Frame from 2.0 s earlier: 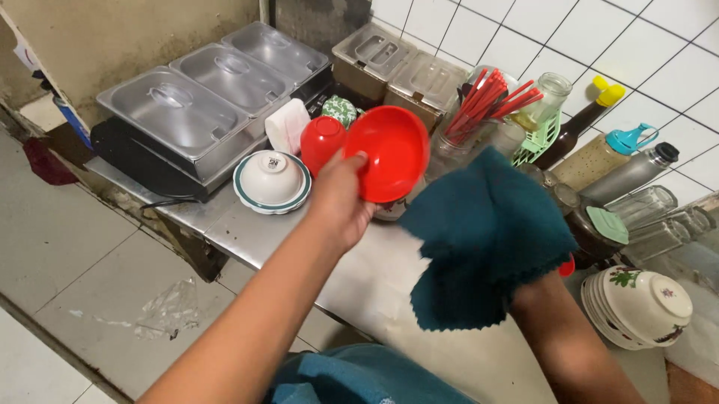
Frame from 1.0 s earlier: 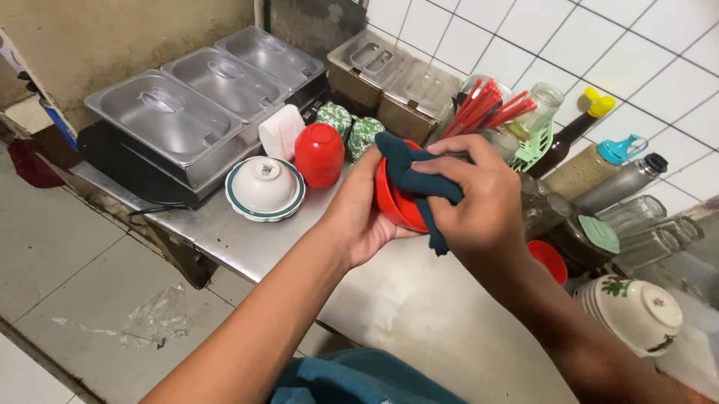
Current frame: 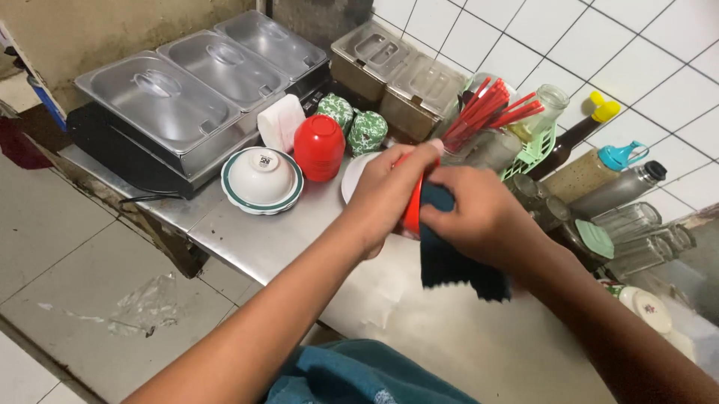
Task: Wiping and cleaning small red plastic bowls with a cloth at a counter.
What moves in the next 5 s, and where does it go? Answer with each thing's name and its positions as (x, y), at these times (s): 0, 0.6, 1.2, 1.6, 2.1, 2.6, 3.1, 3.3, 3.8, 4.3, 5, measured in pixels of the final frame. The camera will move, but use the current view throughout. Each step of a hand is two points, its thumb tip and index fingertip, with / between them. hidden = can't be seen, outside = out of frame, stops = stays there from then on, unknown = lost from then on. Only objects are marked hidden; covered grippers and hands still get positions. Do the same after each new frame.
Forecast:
small red plastic bowl: (412, 202) (418, 187) (425, 201) (453, 149) (428, 170) (425, 165) (393, 200) (387, 213) (392, 204) (376, 179) (379, 197)
dark teal cloth: (455, 249) (463, 248) (479, 251) (475, 251) (490, 260) (480, 238) (437, 235) (435, 267) (426, 242) (510, 225) (435, 235)
left hand: (429, 143)/(436, 165) (418, 137)/(436, 162) (448, 146)/(448, 174) (489, 128)/(460, 135) (450, 131)/(451, 145) (445, 130)/(446, 126) (399, 141)/(419, 158) (400, 165)/(408, 179) (398, 159)/(410, 167) (323, 129)/(385, 137) (340, 151)/(393, 158)
right hand: (433, 207)/(428, 186) (428, 220)/(425, 226) (443, 204)/(450, 206) (453, 186)/(451, 188) (441, 207)/(443, 213) (443, 164)/(422, 174) (409, 192)/(407, 178) (404, 232)/(398, 210) (403, 201)/(394, 197) (502, 157)/(482, 171) (417, 206)/(398, 166)

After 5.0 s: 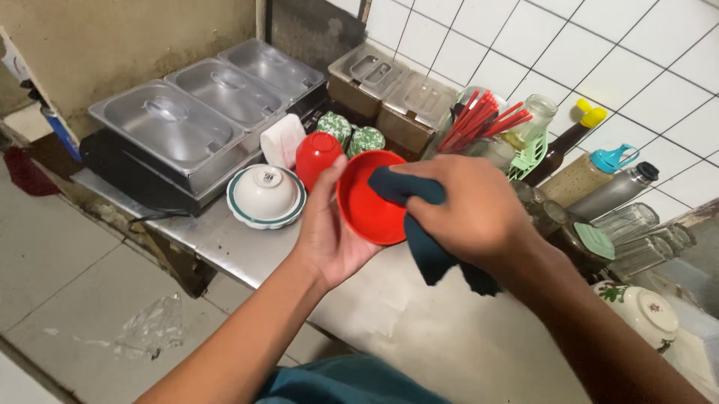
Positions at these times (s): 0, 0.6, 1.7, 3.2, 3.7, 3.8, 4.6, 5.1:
small red plastic bowl: (376, 200) (364, 202) (361, 212) (356, 208) (370, 215) (364, 209) (387, 198) (377, 188)
dark teal cloth: (430, 233) (446, 237) (400, 232) (409, 269) (403, 239) (390, 251) (420, 240) (396, 236)
left hand: (338, 156)/(389, 162) (326, 160)/(384, 163) (335, 170)/(382, 175) (338, 168)/(382, 174) (350, 171)/(393, 177) (346, 172)/(388, 181) (379, 158)/(403, 168) (368, 151)/(392, 158)
right hand: (412, 206)/(393, 169) (406, 202)/(390, 183) (378, 211)/(366, 193) (380, 241)/(353, 226) (384, 215)/(370, 188) (381, 226)/(366, 205) (398, 203)/(404, 178) (371, 193)/(381, 184)

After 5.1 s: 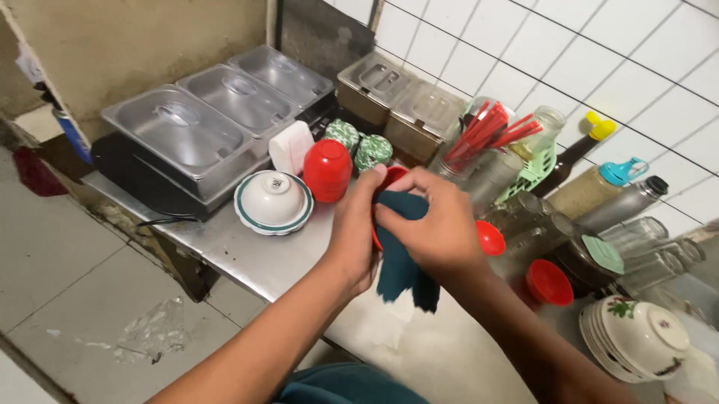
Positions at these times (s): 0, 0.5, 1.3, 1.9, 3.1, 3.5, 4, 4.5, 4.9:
small red plastic bowl: (384, 204) (378, 195) (345, 173) (360, 183) (377, 180) (379, 184) (390, 194) (386, 199) (380, 216)
dark teal cloth: (403, 254) (401, 243) (482, 223) (409, 240) (390, 281) (451, 266) (411, 285) (423, 271) (409, 318)
left hand: (375, 167)/(399, 174) (371, 162)/(384, 170) (289, 138)/(352, 130) (335, 152)/(362, 150) (356, 157)/(368, 167) (381, 165)/(381, 166) (373, 165)/(385, 162) (368, 160)/(384, 169) (380, 196)/(390, 184)
right hand: (378, 210)/(388, 201) (386, 196)/(401, 180) (498, 153)/(458, 175) (417, 227)/(389, 187) (370, 243)/(345, 213) (393, 230)/(381, 217) (395, 259)/(381, 221) (412, 253)/(387, 219) (390, 278)/(373, 259)

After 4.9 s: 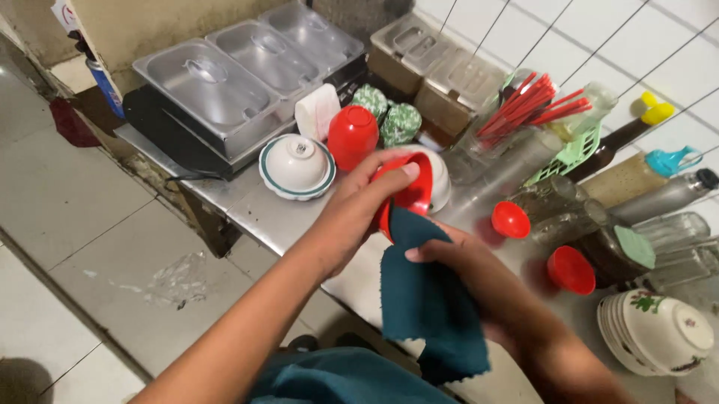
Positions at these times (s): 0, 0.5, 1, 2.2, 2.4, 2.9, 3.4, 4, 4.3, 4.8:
small red plastic bowl: (404, 192) (404, 211) (426, 209) (443, 230) (436, 224) (438, 227) (429, 258) (428, 267) (447, 263) (440, 234)
dark teal cloth: (427, 299) (423, 316) (443, 321) (490, 325) (483, 323) (478, 329) (462, 322) (467, 336) (485, 329) (484, 328)
left hand: (406, 171)/(417, 158) (404, 186)/(412, 182) (424, 184)/(432, 192) (476, 216)/(455, 204) (470, 209)/(450, 201) (455, 199)/(447, 207) (432, 216)/(434, 237) (409, 222)/(432, 246) (467, 254)/(453, 228) (472, 232)/(453, 209)
right hand: (410, 258)/(392, 236) (413, 279)/(394, 245) (428, 282)/(406, 253) (476, 281)/(441, 278) (474, 286)/(437, 262) (464, 295)/(429, 255) (451, 307)/(426, 268) (459, 310)/(422, 280) (467, 295)/(439, 260) (475, 288)/(445, 272)

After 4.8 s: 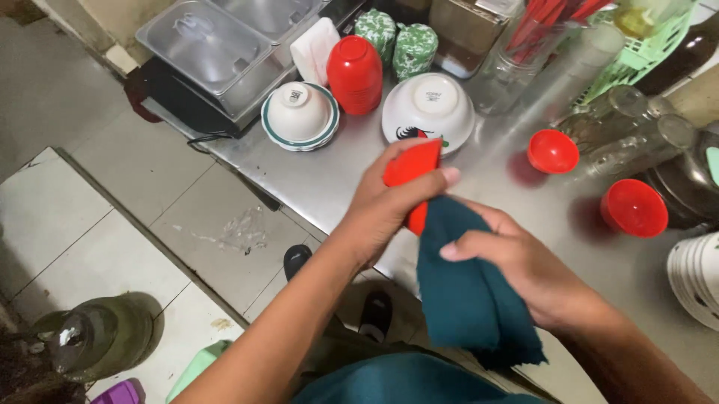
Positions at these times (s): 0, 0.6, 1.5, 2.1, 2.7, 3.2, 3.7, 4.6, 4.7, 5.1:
small red plastic bowl: (413, 180) (407, 201) (395, 198) (399, 218) (378, 215) (393, 217) (380, 228) (381, 231) (386, 230) (389, 234)
dark teal cloth: (470, 285) (449, 314) (464, 303) (447, 307) (428, 325) (441, 318) (427, 325) (428, 271) stops
left hand: (446, 175)/(436, 148) (402, 160)/(414, 173) (418, 180)/(409, 160) (382, 176)/(404, 189) (384, 185)/(389, 183) (395, 182)/(400, 191) (369, 191)/(384, 202) (379, 184)/(391, 204) (384, 180)/(401, 198) (388, 186)/(402, 201)
right hand: (457, 241)/(433, 223) (431, 273)/(399, 233) (445, 264)/(419, 238) (433, 275)/(400, 250) (409, 291)/(383, 257) (421, 286)/(393, 252) (407, 294)/(374, 262) (397, 267)/(384, 241) (395, 240)/(379, 215) (396, 235)/(381, 215)

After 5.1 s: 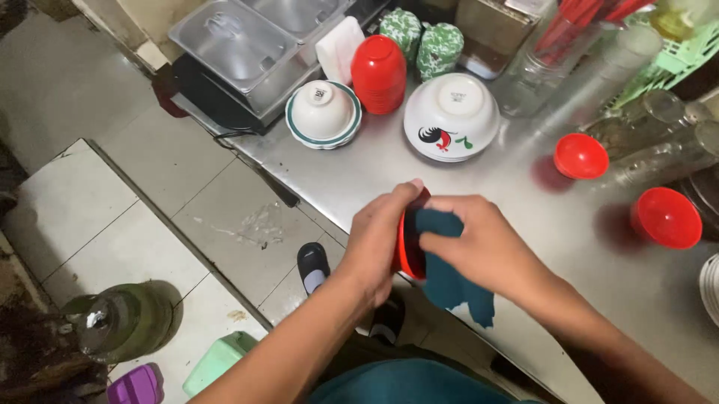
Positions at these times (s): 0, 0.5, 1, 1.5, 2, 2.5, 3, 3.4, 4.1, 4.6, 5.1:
small red plastic bowl: (411, 233) (404, 223) (416, 238) (427, 232) (422, 222) (438, 209) (472, 176) (483, 156) (453, 152) (461, 171) (425, 147)
dark teal cloth: (452, 269) (445, 285) (451, 280) (458, 293) (454, 286) (471, 252) (498, 264) (496, 247) (478, 228) (512, 213) (628, 196)
left hand: (411, 184)/(425, 199) (401, 180)/(418, 195) (423, 185)/(436, 201) (438, 181)/(439, 200) (424, 175)/(441, 197) (452, 150)/(464, 167) (499, 131)/(496, 139) (503, 116)/(505, 135) (449, 98)/(478, 119) (465, 104)/(497, 118) (370, 101)/(432, 82)
right hand: (418, 234)/(403, 214) (409, 258)/(401, 249) (423, 242)/(403, 230) (435, 248)/(437, 226) (426, 247)/(406, 231) (448, 197)/(436, 187) (478, 206)/(476, 174) (476, 199)/(468, 166) (446, 190)/(433, 174) (485, 150)/(503, 139) outside/(610, 108)

